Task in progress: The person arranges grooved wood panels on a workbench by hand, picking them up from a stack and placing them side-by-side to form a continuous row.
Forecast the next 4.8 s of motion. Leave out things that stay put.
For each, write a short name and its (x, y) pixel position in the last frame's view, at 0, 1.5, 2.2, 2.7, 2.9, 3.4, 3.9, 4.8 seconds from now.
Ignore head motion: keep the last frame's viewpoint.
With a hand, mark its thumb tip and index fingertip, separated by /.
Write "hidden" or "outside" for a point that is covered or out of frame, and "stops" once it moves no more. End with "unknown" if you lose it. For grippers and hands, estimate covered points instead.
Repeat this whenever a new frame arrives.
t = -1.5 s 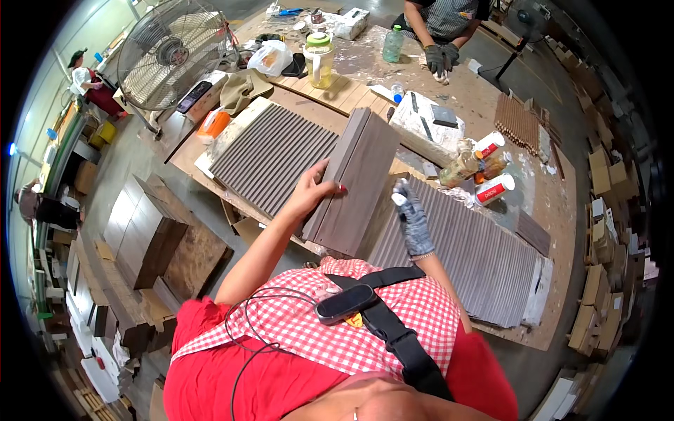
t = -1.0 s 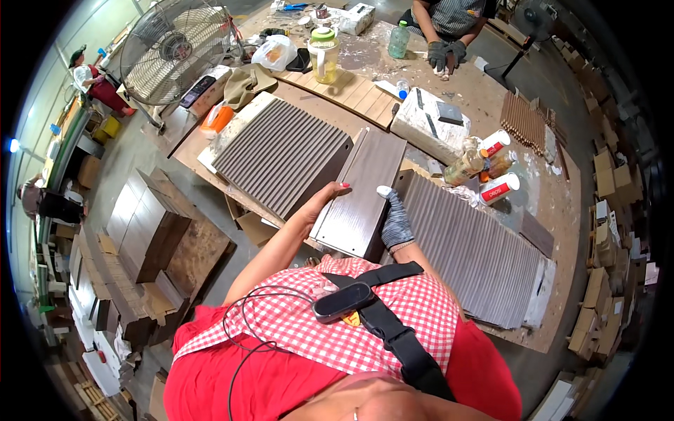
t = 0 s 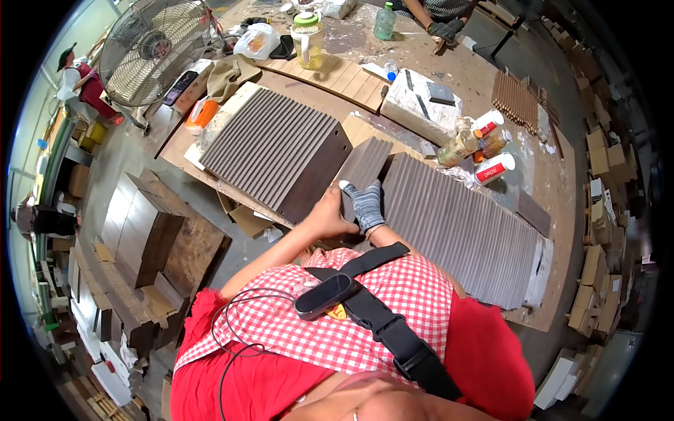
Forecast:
bundle of grey-brown wood panels: (361, 174) (336, 185) (334, 187) (340, 179) stops
left hand: (356, 229)/(335, 184) (321, 227)/(274, 214) unknown
right hand: (341, 184)/(369, 177) (353, 129)/(350, 128) (346, 116)/(345, 122) (379, 118)/(373, 117) (423, 149)/(415, 143) (467, 213)/(489, 212) unknown

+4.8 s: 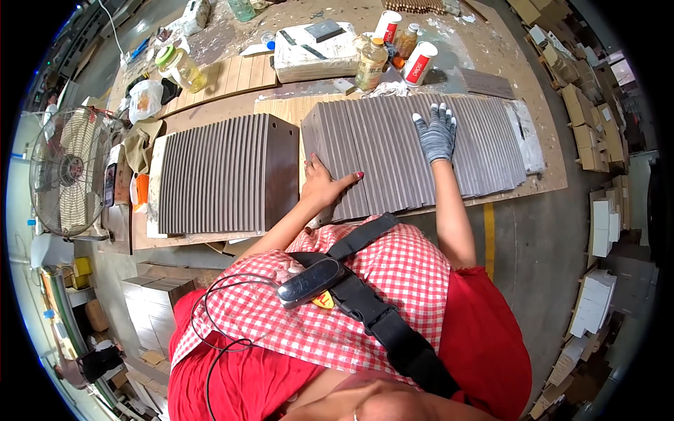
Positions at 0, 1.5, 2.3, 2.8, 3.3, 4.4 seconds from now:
bundle of grey-brown wood panels: (325, 158) (303, 165) (330, 149) (323, 150) (310, 149) (316, 162)
left hand: (356, 178)/(309, 159) (305, 174)/(292, 161) (329, 185)/(294, 148) (348, 207)/(306, 167) (329, 202)/(285, 161) (323, 199)/(290, 163)

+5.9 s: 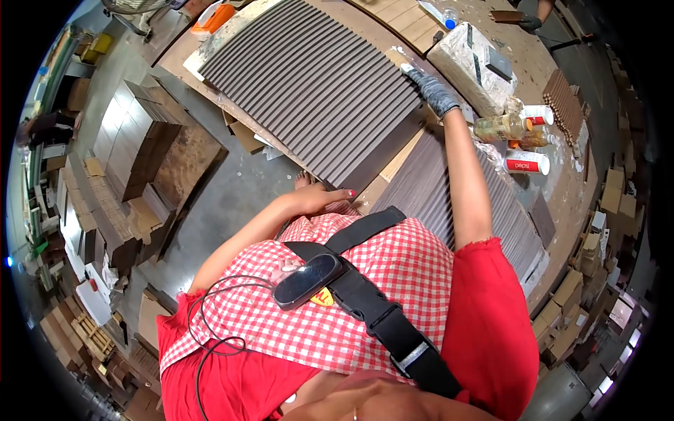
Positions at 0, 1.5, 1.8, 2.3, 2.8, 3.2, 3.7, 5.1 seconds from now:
left hand: (346, 197)/(332, 199) (345, 200)/(336, 198) (343, 199)/(326, 195) (332, 197)/(313, 190) (342, 189)/(314, 158) (337, 185)/(309, 155) (320, 92)/(323, 68) (330, 82)/(336, 59)
right hand: (406, 72)/(400, 67) (426, 81)/(422, 89) (423, 82)/(418, 88) (401, 65)/(399, 63) (388, 68)/(390, 67) (416, 63)/(412, 56) (508, 222)/(515, 224) unknown

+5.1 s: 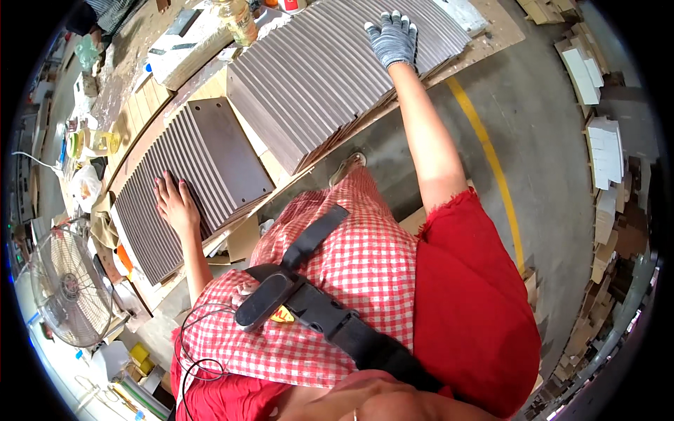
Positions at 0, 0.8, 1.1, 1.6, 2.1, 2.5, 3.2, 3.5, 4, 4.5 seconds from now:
bundle of grey-brown wood panels: (261, 118) (261, 118) (268, 107) (267, 99) (253, 108) (249, 107) (244, 106) (255, 95) (236, 114) (241, 129)
left hand: (181, 183)/(164, 174) (242, 127)/(220, 126) (299, 100)/(251, 108) (283, 110)/(238, 114) (288, 124)/(243, 106) (273, 128)/(243, 138) (233, 141)/(246, 137) (297, 137)/(240, 125) (286, 154)/(239, 148) (268, 152)/(217, 154)

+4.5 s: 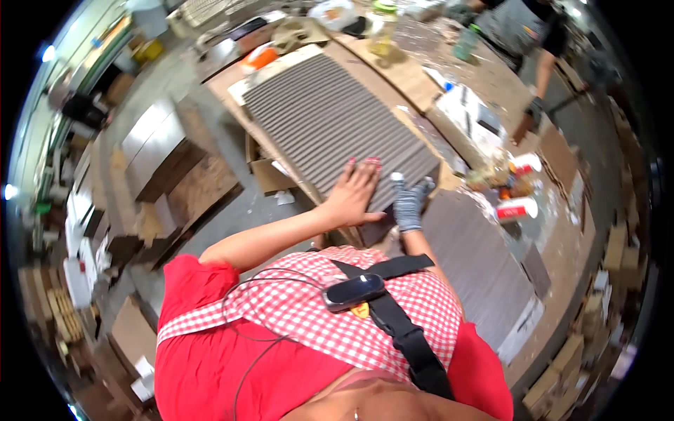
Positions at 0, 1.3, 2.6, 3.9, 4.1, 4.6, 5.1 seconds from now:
bundle of grey-brown wood panels: hidden (424, 225) (424, 225) (438, 217) (437, 220) (445, 244) (429, 239)
left hand: (381, 216)/(375, 170) (369, 234)/(357, 251) (432, 253)/(422, 204) (418, 243)/(438, 206) (415, 236)/(435, 202) (427, 236)/(427, 186) (435, 264)/(433, 224)
right hand: (395, 177)/(428, 178) (423, 142)/(424, 144) (468, 253)/(491, 249) (475, 260)/(494, 257) (471, 256)/(494, 249) (466, 214)/(444, 202) (451, 204)/(444, 201)

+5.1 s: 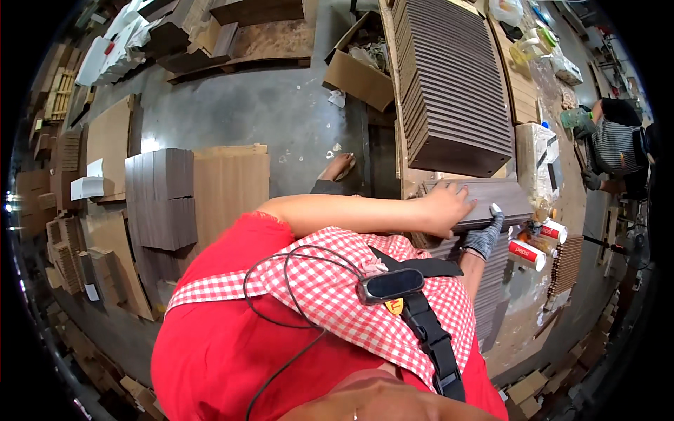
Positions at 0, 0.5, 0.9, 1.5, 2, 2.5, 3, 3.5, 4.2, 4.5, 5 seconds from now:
bundle of grey-brown wood panels: (474, 205) (482, 205) (500, 184) (486, 182) (478, 183) (517, 225) stops
bundle of grey-brown wood panels: hidden hidden hidden (454, 229) (454, 229) (454, 229) (463, 209) (466, 199) (479, 208) (477, 218) (472, 230)
left hand: (448, 238)/(473, 204) (441, 226)/(468, 190) (443, 196)/(470, 167) (416, 194)/(404, 135) (426, 195)/(403, 142) (462, 235)/(489, 199) (450, 246)/(459, 200) (452, 209)/(461, 176) (476, 208)/(474, 187) (468, 211)/(466, 198) (431, 251)/(470, 224)
right hand: (493, 208)/(486, 202) (486, 193)/(495, 202) (473, 169)/(492, 202) (515, 172)/(513, 172) (513, 168)/(511, 169) (531, 228)/(533, 223) (509, 286)/(510, 274) (501, 271)/(500, 259) (494, 227)/(491, 215) (494, 232)/(486, 215) (470, 230)/(477, 236)

